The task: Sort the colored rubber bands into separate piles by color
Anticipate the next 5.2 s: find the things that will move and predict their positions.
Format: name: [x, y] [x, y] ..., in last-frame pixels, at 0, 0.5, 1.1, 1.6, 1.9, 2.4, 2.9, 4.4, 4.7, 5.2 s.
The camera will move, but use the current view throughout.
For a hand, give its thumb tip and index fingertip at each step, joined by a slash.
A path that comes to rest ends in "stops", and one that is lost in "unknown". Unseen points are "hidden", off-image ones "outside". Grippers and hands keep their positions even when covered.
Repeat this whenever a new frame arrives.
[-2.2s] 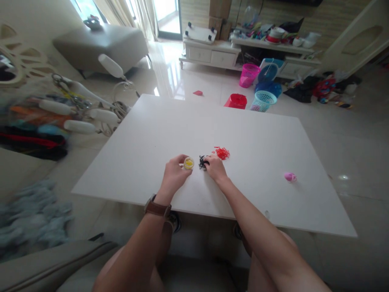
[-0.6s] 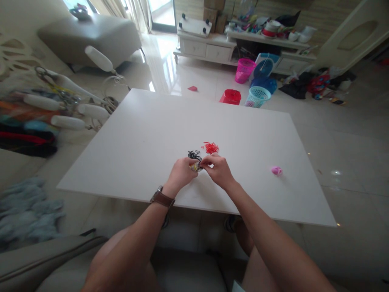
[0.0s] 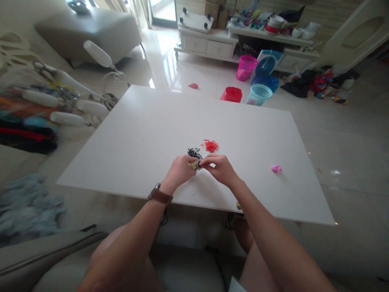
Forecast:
clear plastic jar: [195, 165] [197, 160] [204, 157] [208, 157] [208, 161] [208, 160] [217, 151] [213, 161] [211, 164] [209, 165]
bunch of black rubber bands: [198, 162] [194, 155] [194, 155] [194, 155] [194, 155] [194, 155] [194, 155] [201, 153] [202, 156] [206, 159]
left hand: [195, 171]/[203, 164] [200, 168]/[203, 161] [202, 160]/[200, 152] [200, 163]/[201, 154] [202, 174]/[203, 154] [199, 162]/[199, 151] [187, 154]/[188, 152] [194, 156]/[198, 155] [198, 159]/[202, 158] [200, 161]/[200, 159]
right hand: [202, 165]/[199, 168] [204, 162]/[201, 160] [200, 164]/[202, 152] [208, 162]/[207, 152] [210, 165]/[205, 157] [209, 165]/[207, 153] [213, 157]/[220, 145] [216, 167]/[213, 155] [215, 169]/[209, 156] [214, 170]/[207, 158]

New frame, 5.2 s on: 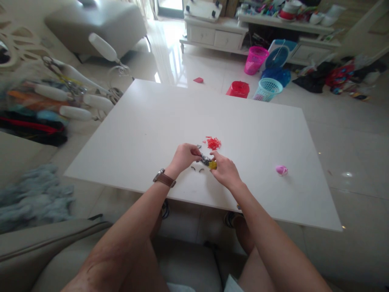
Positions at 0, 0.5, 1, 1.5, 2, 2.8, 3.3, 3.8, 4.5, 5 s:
bunch of black rubber bands: [203, 159] [205, 160] [205, 159] [207, 158] [206, 159] [204, 158] [204, 158] [209, 158] [209, 158] [212, 160]
left hand: [200, 159]/[201, 157] [199, 157]/[203, 157] [202, 156]/[198, 152] [201, 156]/[205, 150] [203, 154]/[203, 150] [202, 156]/[199, 150] [202, 153]/[195, 154] [206, 152]/[205, 161] [205, 155]/[206, 159] [206, 163]/[206, 167]
right hand: [215, 168]/[209, 156] [212, 170]/[208, 158] [210, 169]/[208, 158] [212, 168]/[210, 156] [211, 168]/[209, 155] [206, 169]/[205, 156] [208, 167]/[207, 154] stops

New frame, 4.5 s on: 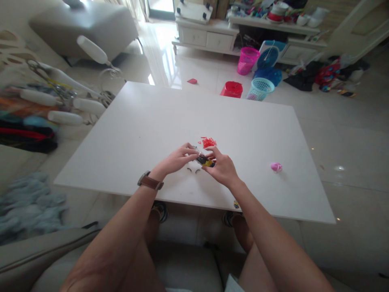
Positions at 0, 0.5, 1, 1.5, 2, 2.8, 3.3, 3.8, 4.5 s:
clear plastic jar: [205, 161] [207, 162] [207, 162] [208, 158] [216, 151] [222, 148] stops
bunch of black rubber bands: [202, 159] [204, 160] [204, 162] [205, 157] [214, 150] [220, 147] [197, 164] [196, 166] [195, 168]
left hand: [199, 155]/[201, 159] [201, 164]/[201, 168] [202, 163]/[202, 168] [198, 154]/[200, 153] [188, 155]/[191, 144] [199, 159]/[201, 157] [198, 168]/[200, 167] [200, 167]/[201, 170] [193, 175]/[198, 165]
right hand: [204, 167]/[204, 151] [206, 167]/[203, 153] [204, 167]/[202, 154] [206, 164]/[207, 150] [213, 157]/[219, 144] [217, 155]/[225, 141] [220, 149]/[231, 139] [222, 148]/[231, 139] [219, 150]/[228, 140]

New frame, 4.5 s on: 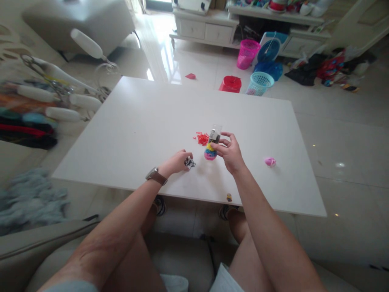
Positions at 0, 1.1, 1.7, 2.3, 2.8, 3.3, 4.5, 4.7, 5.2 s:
clear plastic jar: [213, 143] [203, 150] [203, 151] [201, 155] [201, 155] [200, 156] [199, 156] [199, 155] [209, 147]
bunch of black rubber bands: [190, 163] [191, 139] [196, 144] [196, 152] [197, 153] [197, 154] [196, 155] [197, 154] [208, 145]
left hand: [188, 170]/[193, 160] [192, 135]/[189, 133] [197, 143]/[196, 141] [196, 151]/[192, 150] [191, 151]/[198, 153] [190, 151]/[195, 151] [193, 147]/[192, 146] [192, 144]/[189, 143] [191, 154]/[191, 153]
right hand: [210, 144]/[221, 135] [202, 159]/[206, 143] [204, 159]/[204, 143] [203, 161]/[200, 146] [203, 162]/[201, 146] [200, 163]/[199, 147] [199, 163]/[198, 148] [199, 162]/[199, 147] [206, 153]/[213, 139]

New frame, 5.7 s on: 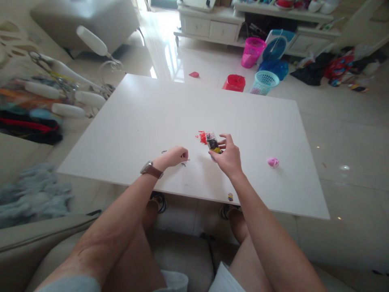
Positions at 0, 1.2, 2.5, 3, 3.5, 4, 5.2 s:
clear plastic jar: [213, 144] [205, 148] [204, 154] [202, 155] [201, 153] [200, 150] [177, 140]
bunch of black rubber bands: [213, 144] [204, 148] [203, 155] [202, 157] [200, 155] [200, 151] [175, 142]
left hand: [186, 160]/[187, 162] [187, 142]/[186, 141] [197, 151]/[202, 155] [200, 155]/[202, 148] [195, 146]/[198, 146] [194, 141]/[194, 136] [182, 146]/[181, 139]
right hand: [210, 152]/[217, 137] [204, 156]/[207, 141] [206, 160]/[203, 144] [202, 159]/[199, 145] [201, 159]/[200, 144] [198, 157]/[201, 142] [204, 137]/[203, 136]

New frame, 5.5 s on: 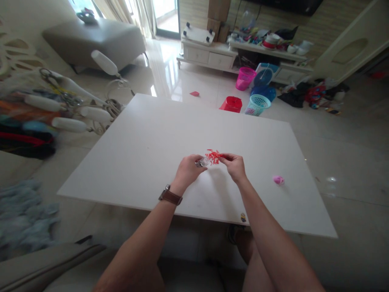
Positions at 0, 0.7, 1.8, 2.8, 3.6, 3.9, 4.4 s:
clear plastic jar: [202, 163] [209, 167] [205, 167] [207, 169] [209, 169] [210, 171] [209, 165]
bunch of black rubber bands: [199, 164] [208, 167] [203, 167] [205, 169] hidden hidden hidden
bunch of red rubber bands: [215, 157] [216, 163] [211, 167] [212, 168] [214, 169] [215, 168] [214, 165]
left hand: [206, 168]/[206, 162] [212, 173]/[214, 168] [212, 174]/[213, 168] [214, 175]/[215, 170] [216, 176]/[219, 170] [218, 175]/[220, 168] [216, 171]/[217, 163]
right hand: [217, 157]/[218, 155] [216, 166]/[213, 169] [212, 168]/[209, 172] [213, 167]/[212, 169] [214, 168]/[212, 170] stops

